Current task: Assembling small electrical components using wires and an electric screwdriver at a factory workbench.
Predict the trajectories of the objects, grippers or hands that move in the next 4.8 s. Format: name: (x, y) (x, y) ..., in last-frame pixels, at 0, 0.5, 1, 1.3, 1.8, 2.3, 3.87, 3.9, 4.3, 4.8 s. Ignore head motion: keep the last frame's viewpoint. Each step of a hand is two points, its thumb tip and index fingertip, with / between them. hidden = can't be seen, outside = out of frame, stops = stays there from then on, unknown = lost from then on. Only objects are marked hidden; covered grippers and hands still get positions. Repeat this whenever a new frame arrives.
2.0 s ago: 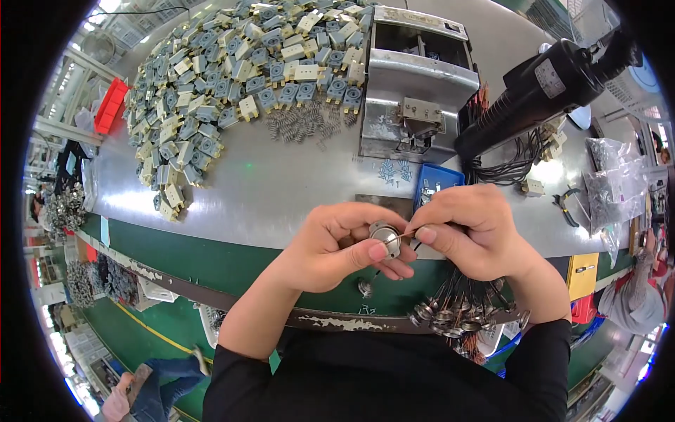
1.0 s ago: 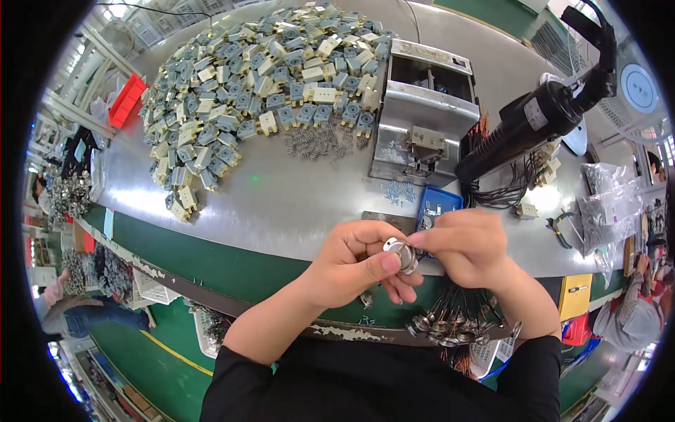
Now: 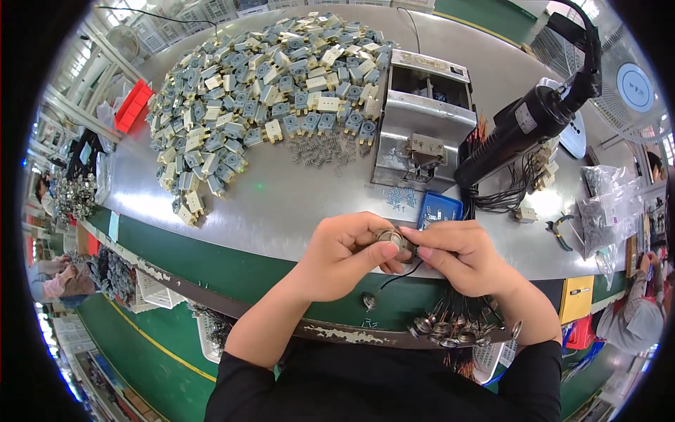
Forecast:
round metal capsule with black wire: (392, 242) (387, 234) (391, 250) (390, 247) (387, 240) (429, 224) (520, 217) (519, 217) (505, 222) (424, 243)
left hand: (391, 248)/(396, 234) (390, 238)/(396, 231) (391, 246)/(398, 261) (392, 245)/(396, 263) (388, 240)/(401, 257) (231, 198)/(216, 184) (387, 251)/(380, 235) (389, 252)/(383, 237) (384, 246)/(386, 232) (367, 198)/(368, 187)
right hand: (424, 250)/(401, 229) (419, 252)/(398, 229) (422, 256)/(394, 231) (422, 256)/(400, 234) (418, 259)/(398, 234) (439, 240)/(443, 225) (454, 228)/(448, 223) (454, 227)/(447, 223) (450, 236)/(442, 234) (452, 257)/(445, 249)

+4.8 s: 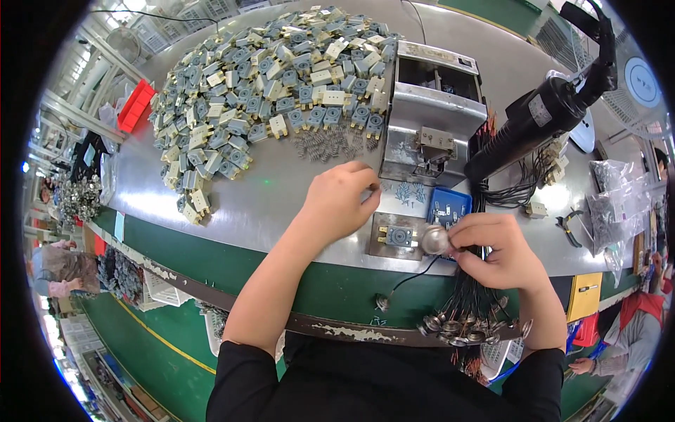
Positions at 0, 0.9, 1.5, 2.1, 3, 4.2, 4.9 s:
round metal capsule with black wire: (435, 241) (454, 211) (452, 221) (434, 233) (390, 232) (374, 230) (406, 242)
left hand: (376, 194)/(376, 183) (385, 214)/(393, 213) (395, 238)/(400, 225) (399, 249)/(400, 233) (378, 236)/(375, 218) (379, 244)/(383, 228) (404, 253)/(408, 232)
right hand: (462, 255)/(456, 247) (472, 238)/(454, 240) (470, 245)/(456, 246) (458, 252)/(452, 239) (414, 242)/(409, 232) (401, 250)/(403, 240) (434, 241)/(422, 231)

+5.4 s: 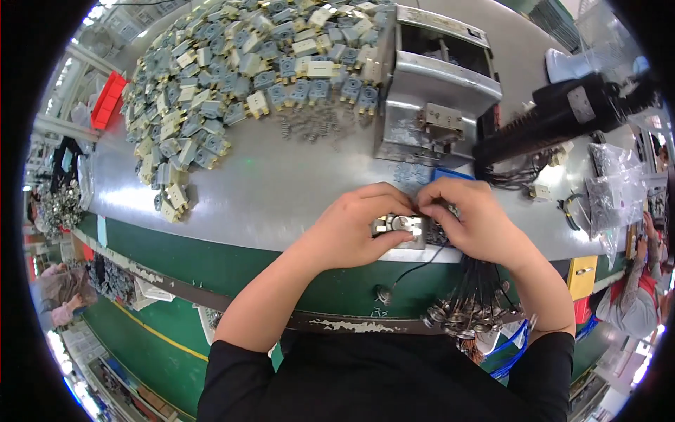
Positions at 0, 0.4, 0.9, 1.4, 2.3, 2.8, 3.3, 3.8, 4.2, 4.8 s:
round metal capsule with black wire: (403, 224) (412, 225) (417, 224) (409, 228) stops
black electric screwdriver: (551, 119) (551, 119) (551, 119) (551, 119) (571, 100) (543, 75) (529, 76) (561, 87) (545, 81) (545, 79)
right hand: (435, 212)/(432, 205) (441, 225)/(441, 223) (445, 223)/(440, 215) (427, 223)/(426, 203) (639, 126)/(538, 41) (617, 83)/(522, 25) (600, 94)/(505, 31) (638, 121)/(536, 25) (619, 105)/(519, 25) (618, 113)/(517, 35)

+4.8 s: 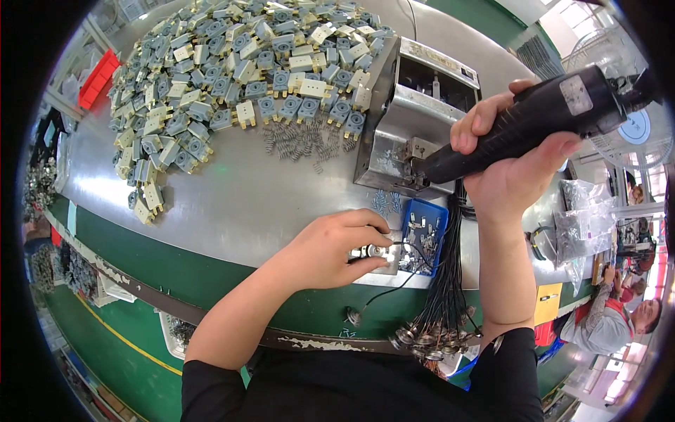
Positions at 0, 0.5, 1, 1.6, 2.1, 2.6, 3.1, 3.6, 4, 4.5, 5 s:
black electric screwdriver: (524, 121) (516, 132) (528, 152) (514, 178) (515, 184) (507, 181) (518, 196) (507, 212) (520, 208) (507, 204) (504, 208)
right hand: (590, 155)/(503, 75) (578, 167)/(494, 76) (604, 185)/(501, 85) (576, 230)/(473, 99) (592, 265)/(478, 99) (576, 239)/(453, 104) (588, 264)/(467, 116) (536, 287)/(450, 130) (581, 283)/(484, 121) (560, 277)/(463, 120) (552, 280)/(446, 128)

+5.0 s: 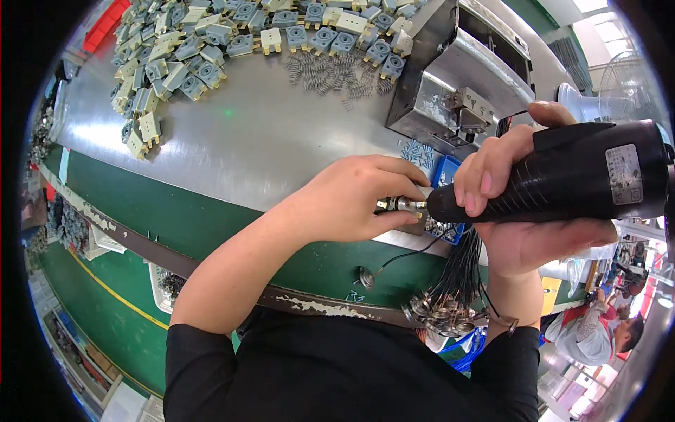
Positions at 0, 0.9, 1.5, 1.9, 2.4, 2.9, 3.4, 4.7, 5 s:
black electric screwdriver: (557, 179) (542, 234) (533, 233) (540, 226) (593, 96) (594, 89) (592, 98) stops
right hand: (630, 253)/(515, 79) (568, 353)/(569, 138) (560, 347)/(536, 187) (602, 309)/(558, 138) (649, 135)/(576, 44) (637, 119)/(557, 45) (642, 123)/(558, 45) (642, 131)/(566, 46) (642, 128)/(570, 52)

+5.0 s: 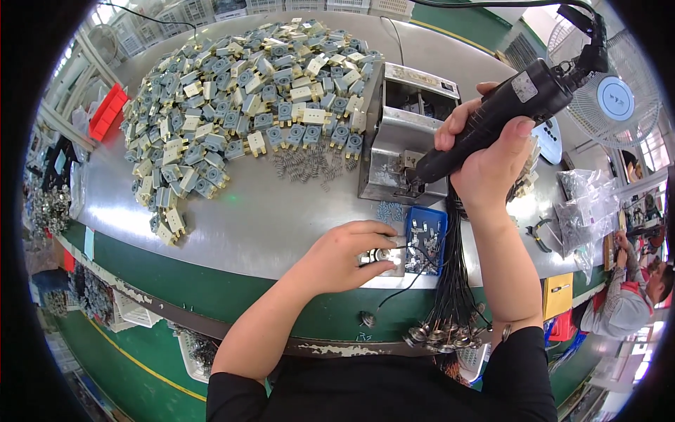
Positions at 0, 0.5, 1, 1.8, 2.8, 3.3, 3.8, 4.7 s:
black electric screwdriver: (496, 118) (494, 119) (502, 122) (480, 168) (474, 181) (439, 203) (432, 210) (431, 226)
left hand: (389, 267)/(391, 248) (389, 267)/(391, 247) (388, 266)/(392, 247) (385, 253)/(386, 241) (389, 260)/(383, 247) (392, 267)/(389, 249) stops
right hand: (534, 123)/(475, 82) (535, 127)/(472, 77) (552, 130)/(482, 79) (562, 189)/(438, 105) (561, 203)/(438, 113) (514, 228)/(414, 128) (520, 255)/(410, 131) (502, 282)/(400, 173)

